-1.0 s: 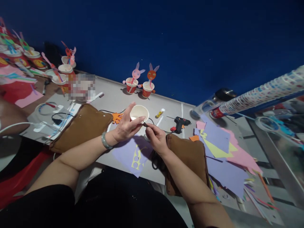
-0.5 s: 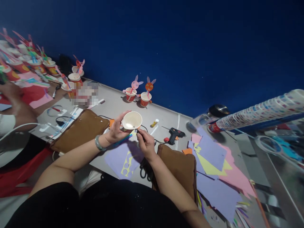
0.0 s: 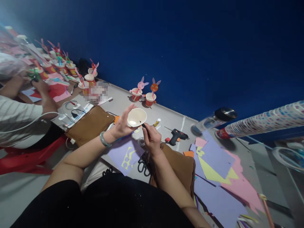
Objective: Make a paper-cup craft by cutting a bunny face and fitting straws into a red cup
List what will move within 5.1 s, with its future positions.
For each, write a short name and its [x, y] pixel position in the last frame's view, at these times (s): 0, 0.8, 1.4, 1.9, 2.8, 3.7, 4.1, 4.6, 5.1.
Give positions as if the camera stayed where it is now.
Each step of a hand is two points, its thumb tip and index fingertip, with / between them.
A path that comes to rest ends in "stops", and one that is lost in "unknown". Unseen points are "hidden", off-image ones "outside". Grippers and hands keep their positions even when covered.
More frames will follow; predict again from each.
red paper cup: [137, 118] [138, 127] [145, 126] [142, 122] [143, 128] [140, 129] stops
small black thread snips: [144, 127] [153, 125] [154, 131] [152, 129] [153, 134] [151, 130] stops
left hand: [141, 128]/[132, 104] [138, 126]/[142, 116] [146, 118]/[150, 114] [143, 127]/[146, 117] [144, 137]/[147, 125] [139, 127]/[139, 126] [140, 127]/[139, 127] [139, 126]/[141, 125] [139, 127]/[142, 126]
right hand: [143, 129]/[141, 123] [147, 126]/[150, 121] [145, 131]/[155, 129] [143, 127]/[152, 124] [146, 130]/[152, 133] [145, 130]/[151, 126] [139, 133]/[147, 126] [141, 131]/[147, 126] [140, 131]/[146, 127]

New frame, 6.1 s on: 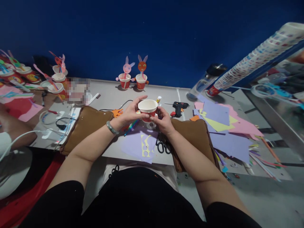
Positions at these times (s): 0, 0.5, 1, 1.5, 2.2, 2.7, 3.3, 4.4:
small black thread snips: [159, 113] [159, 113] [160, 111] [161, 117] [159, 120] [165, 114] [162, 116] [158, 117]
left hand: [149, 117]/[148, 96] [148, 110]/[145, 97] [146, 108]/[144, 97] [146, 111]/[147, 99] [150, 117]/[148, 104] [151, 116]/[152, 107] [151, 118]/[149, 107] [150, 114]/[148, 104]
right hand: [149, 117]/[152, 109] [149, 116]/[152, 109] [152, 113]/[153, 109] [157, 118]/[155, 115] [156, 120]/[152, 114] [159, 113]/[159, 108] [156, 115]/[158, 111] [153, 116]/[154, 119]

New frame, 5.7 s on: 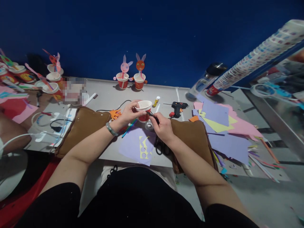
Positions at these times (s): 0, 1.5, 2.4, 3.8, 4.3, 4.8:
red paper cup: [144, 110] [142, 107] [142, 107] [145, 117] [143, 112] [139, 102]
small black thread snips: [154, 117] [151, 114] [153, 117] [156, 123] [153, 121] [151, 111]
left hand: [147, 112]/[138, 112] [146, 113]/[143, 114] [145, 113]/[143, 114] [140, 124]/[141, 108] [143, 117]/[139, 101] [146, 111]/[135, 92]
right hand: [150, 117]/[151, 120] [149, 114]/[152, 121] [149, 116]/[152, 121] [153, 122]/[151, 121] [150, 119]/[150, 120] [148, 111]/[149, 113]

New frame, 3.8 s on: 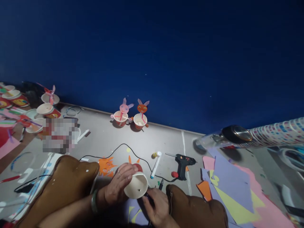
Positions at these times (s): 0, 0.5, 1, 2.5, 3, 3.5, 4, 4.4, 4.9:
red paper cup: [136, 186] [133, 188] [128, 176] outside outside outside hidden hidden outside
small black thread snips: [149, 199] [146, 197] [143, 193] hidden outside hidden hidden hidden hidden
left hand: [130, 189]/[131, 179] [133, 187]/[128, 178] [137, 193]/[126, 160] unknown
right hand: [145, 196]/[143, 192] [142, 196]/[142, 192] [139, 199]/[141, 190] unknown

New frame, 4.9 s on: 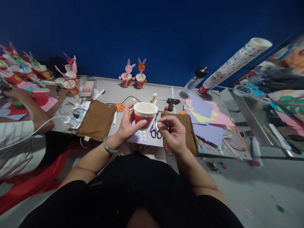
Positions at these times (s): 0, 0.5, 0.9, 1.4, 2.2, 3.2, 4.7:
red paper cup: [144, 115] [142, 116] [141, 114] [139, 114] [141, 116] [145, 122] [139, 121]
small black thread snips: [165, 125] [151, 124] [151, 124] [151, 127] [151, 126] [167, 129] [153, 133]
left hand: [147, 123]/[139, 105] [144, 121]/[138, 104] [143, 122]/[137, 109] [139, 125]/[140, 123] [138, 126]/[147, 125] [144, 124]/[138, 122] [133, 129]/[141, 114]
right hand: [155, 125]/[158, 122] [149, 127]/[149, 127] [148, 126]/[149, 128] [147, 129]/[148, 128] [145, 127]/[148, 130] [160, 132]/[161, 128] [147, 137]/[148, 131]

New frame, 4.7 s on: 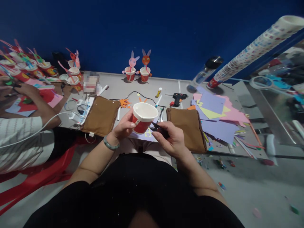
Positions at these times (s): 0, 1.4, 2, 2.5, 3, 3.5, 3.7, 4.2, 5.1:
red paper cup: [144, 117] [142, 115] [147, 122] [148, 107] stops
small black thread snips: [159, 129] [152, 126] [166, 124] [162, 100] [158, 97] [159, 98] [157, 97] stops
brown cushion: [102, 116] [102, 116] [102, 116] [102, 116] [105, 117] [106, 119] [106, 122] [103, 121] [103, 121]
left hand: [137, 126]/[145, 110] [148, 126]/[134, 107] [148, 124]/[145, 106] [146, 109]/[144, 98] [113, 106]/[111, 101] [117, 102]/[111, 108] [116, 104]/[111, 109] [145, 92]/[144, 95] [149, 101]/[147, 102]
right hand: [152, 133]/[153, 128] [149, 126]/[149, 127] [155, 126]/[161, 117] [157, 104]/[159, 106] [154, 98]/[156, 101] [155, 98]/[158, 102] [154, 99]/[156, 103] [152, 98]/[154, 102] [152, 96]/[153, 99]

